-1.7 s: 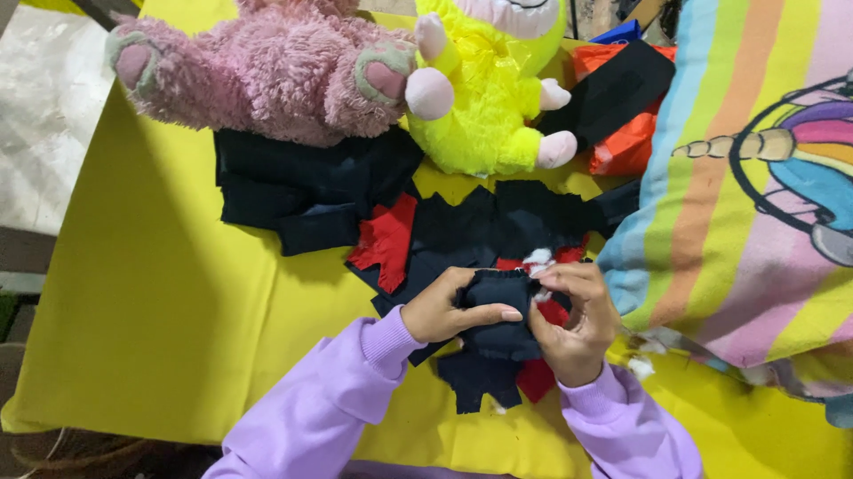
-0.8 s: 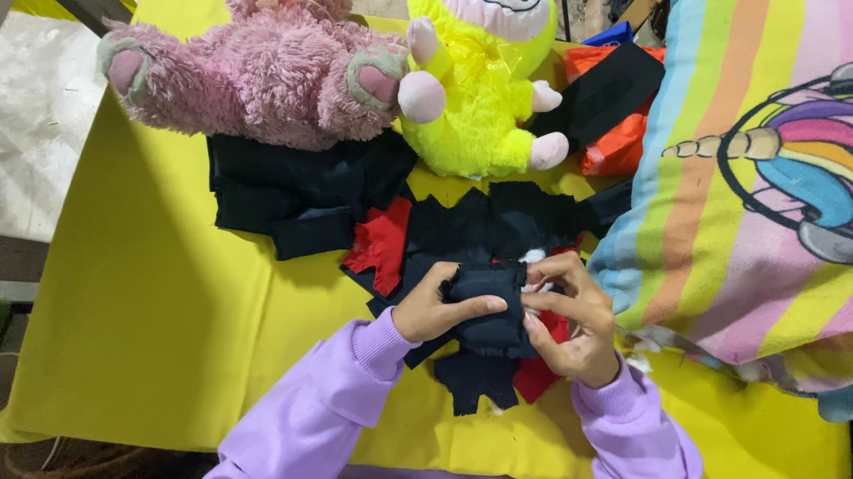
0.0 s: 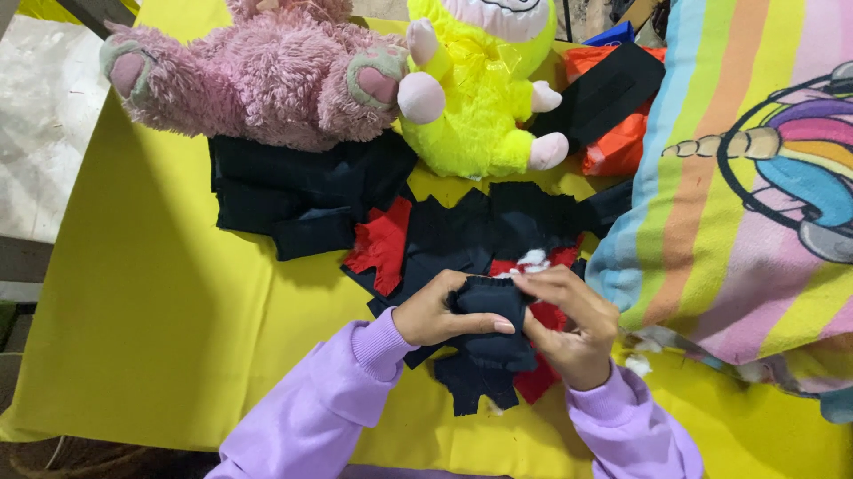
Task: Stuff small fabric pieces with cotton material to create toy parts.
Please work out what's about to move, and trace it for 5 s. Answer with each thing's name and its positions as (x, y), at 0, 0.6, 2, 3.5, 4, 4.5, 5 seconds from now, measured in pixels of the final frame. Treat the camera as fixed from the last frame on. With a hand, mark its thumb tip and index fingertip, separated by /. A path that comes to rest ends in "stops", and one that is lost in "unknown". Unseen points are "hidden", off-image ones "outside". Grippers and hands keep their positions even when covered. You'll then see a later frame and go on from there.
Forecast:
small navy fabric pouch: (492, 319) (487, 297) (488, 286) (475, 271) (474, 291) (477, 301) (487, 303)
left hand: (507, 324)/(514, 311) (510, 311)/(513, 282) (497, 282)/(506, 277) (489, 286)/(490, 255) (496, 310)/(501, 275) (499, 320)/(500, 276) (500, 332)/(506, 285)
right hand: (505, 296)/(515, 285) (517, 295)/(527, 299) (499, 301)/(511, 296) (531, 273)/(530, 262) (504, 299)/(499, 299) (492, 306)/(496, 297) (502, 303)/(507, 301)

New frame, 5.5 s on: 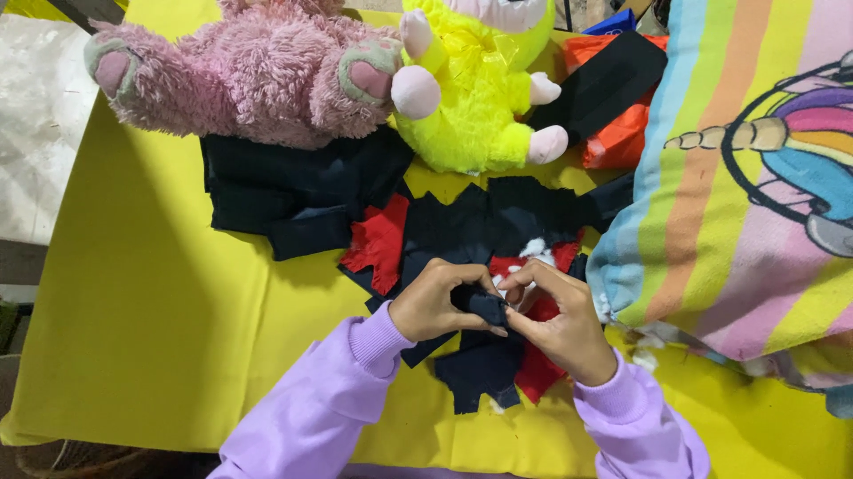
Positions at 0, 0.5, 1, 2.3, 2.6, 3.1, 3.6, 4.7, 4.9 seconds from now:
left hand: (500, 329)/(500, 302) (499, 325)/(494, 296) (500, 325)/(495, 290) (501, 290)/(492, 290) (495, 284)/(481, 285) (497, 277)/(492, 280) (498, 280)/(490, 277) (498, 315)/(497, 269) (504, 316)/(507, 277)
right hand: (498, 307)/(500, 291) (500, 304)/(498, 297) (515, 304)/(510, 279) (477, 328)/(479, 295) (477, 319)/(480, 290) (472, 328)/(474, 288) (477, 319)/(486, 293) (552, 269)/(571, 241) (541, 270)/(547, 253)

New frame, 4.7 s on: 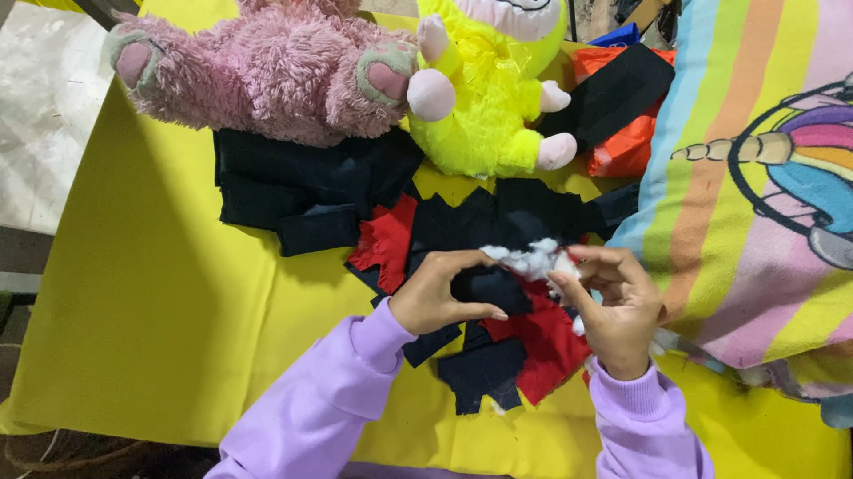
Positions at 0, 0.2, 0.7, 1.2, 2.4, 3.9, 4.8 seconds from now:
small navy fabric pouch: (490, 290) (489, 294) (494, 295) (491, 295) (489, 302) (498, 307) (500, 295)
left hand: (502, 316)/(502, 271) (507, 318)/(512, 279) (500, 316)/(502, 283) (502, 317)/(502, 283) (504, 328)/(510, 293) (513, 312)/(506, 296) (509, 298)/(524, 270)
right hand: (556, 273)/(575, 246) (545, 273)/(551, 256) (538, 285)/(546, 280) (526, 296)/(524, 289) (517, 309)/(534, 315) (494, 334)/(493, 307) (499, 314)/(499, 292)

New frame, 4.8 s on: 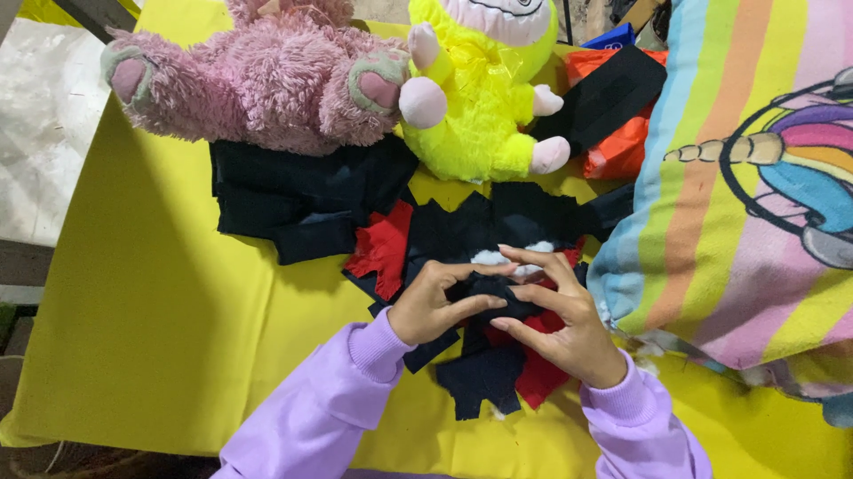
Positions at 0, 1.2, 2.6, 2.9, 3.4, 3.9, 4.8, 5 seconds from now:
small navy fabric pouch: (496, 297) (491, 289) (488, 297) (492, 303) (499, 298) (489, 295) (453, 230) (466, 233)
white cotton wad: (525, 254) (525, 254) (525, 254) (525, 254) (525, 254) (525, 254) (533, 265) (554, 266)
left hand: (505, 300)/(519, 272) (505, 298)/(507, 271) (501, 283)/(507, 283) (516, 307)/(509, 277) (499, 283)/(498, 281) (518, 305)/(510, 278) (481, 265)/(463, 227) (490, 268)/(472, 225)
right hand: (495, 316)/(494, 294) (495, 301)/(505, 293) (504, 300)/(517, 295) (512, 295)/(524, 296) (504, 300)/(515, 286) (510, 293)/(519, 291) (522, 272)/(536, 272) (542, 267)/(571, 252)

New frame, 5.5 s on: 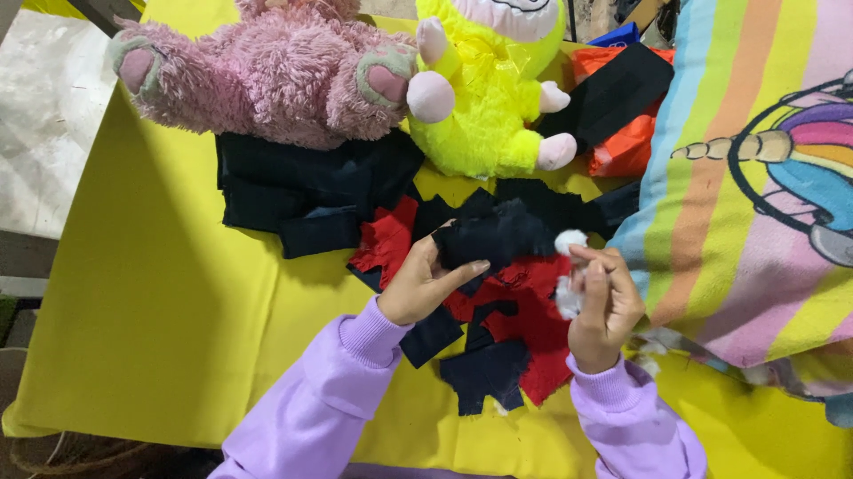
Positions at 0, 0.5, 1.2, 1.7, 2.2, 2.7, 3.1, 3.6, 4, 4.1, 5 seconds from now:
small navy fabric pouch: (490, 239) (501, 297) (497, 298) (492, 287) (494, 289) (491, 291) (486, 296) (484, 296) (481, 290) (477, 283) (510, 283)
white cotton wad: (570, 266) (524, 262) (534, 268) (533, 298) (521, 296) (514, 300) (529, 305) (526, 301) (527, 297) (523, 291) (509, 289)
left hand: (486, 265)/(491, 234) (499, 300)/(514, 282) (504, 302)/(517, 288) (503, 296)/(518, 270) (503, 299)/(518, 271) (500, 300)/(516, 274) (497, 298)/(516, 277) (493, 308)/(498, 286) (500, 304)/(500, 278) (494, 296)/(492, 272) (494, 289)/(491, 281)
right hand: (598, 261)/(572, 248) (551, 278)/(545, 261) (536, 272)/(540, 269) (542, 295)/(547, 288) (522, 296)/(518, 305) (515, 296)/(510, 307) (508, 288)/(513, 288) (508, 297)/(499, 284) (508, 287)/(512, 290) (508, 293)/(505, 289) (515, 294)/(500, 300)

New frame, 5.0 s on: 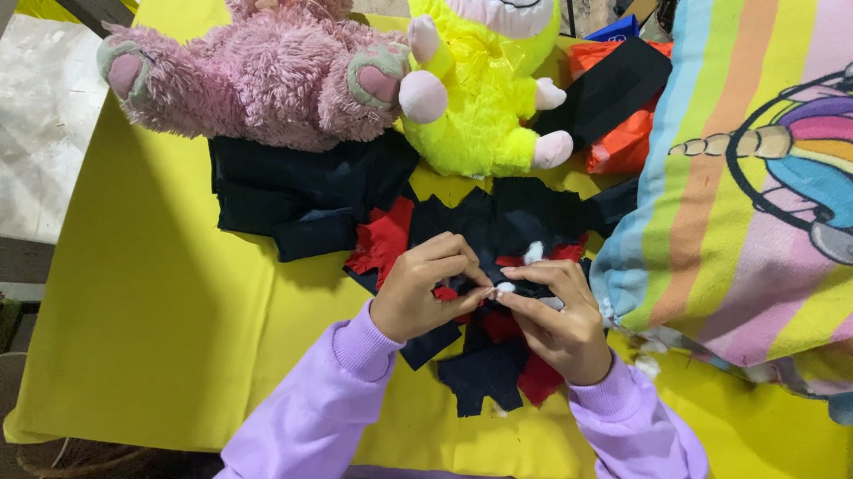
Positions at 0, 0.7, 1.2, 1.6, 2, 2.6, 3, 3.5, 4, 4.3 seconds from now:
small navy fabric pouch: (507, 282) (507, 288) (510, 294) (500, 309) (489, 302) (497, 292) (498, 294) (491, 292) stops
left hand: (491, 288)/(488, 281) (486, 275)/(488, 276) (491, 293)/(491, 265) (493, 277)/(487, 281) (484, 265)/(482, 266) (486, 272)/(488, 264) (495, 280)/(492, 270) (498, 284)/(495, 274) (488, 267)/(487, 271) (493, 268)/(489, 269)
right hand: (512, 293)/(497, 300) (497, 298)/(495, 291) (497, 300)/(519, 284) (499, 305)/(501, 296) (483, 325)/(489, 292) (496, 309)/(505, 291) (488, 317)/(508, 278) (490, 315)/(494, 297) (492, 310)/(504, 291) (490, 308)/(500, 285)

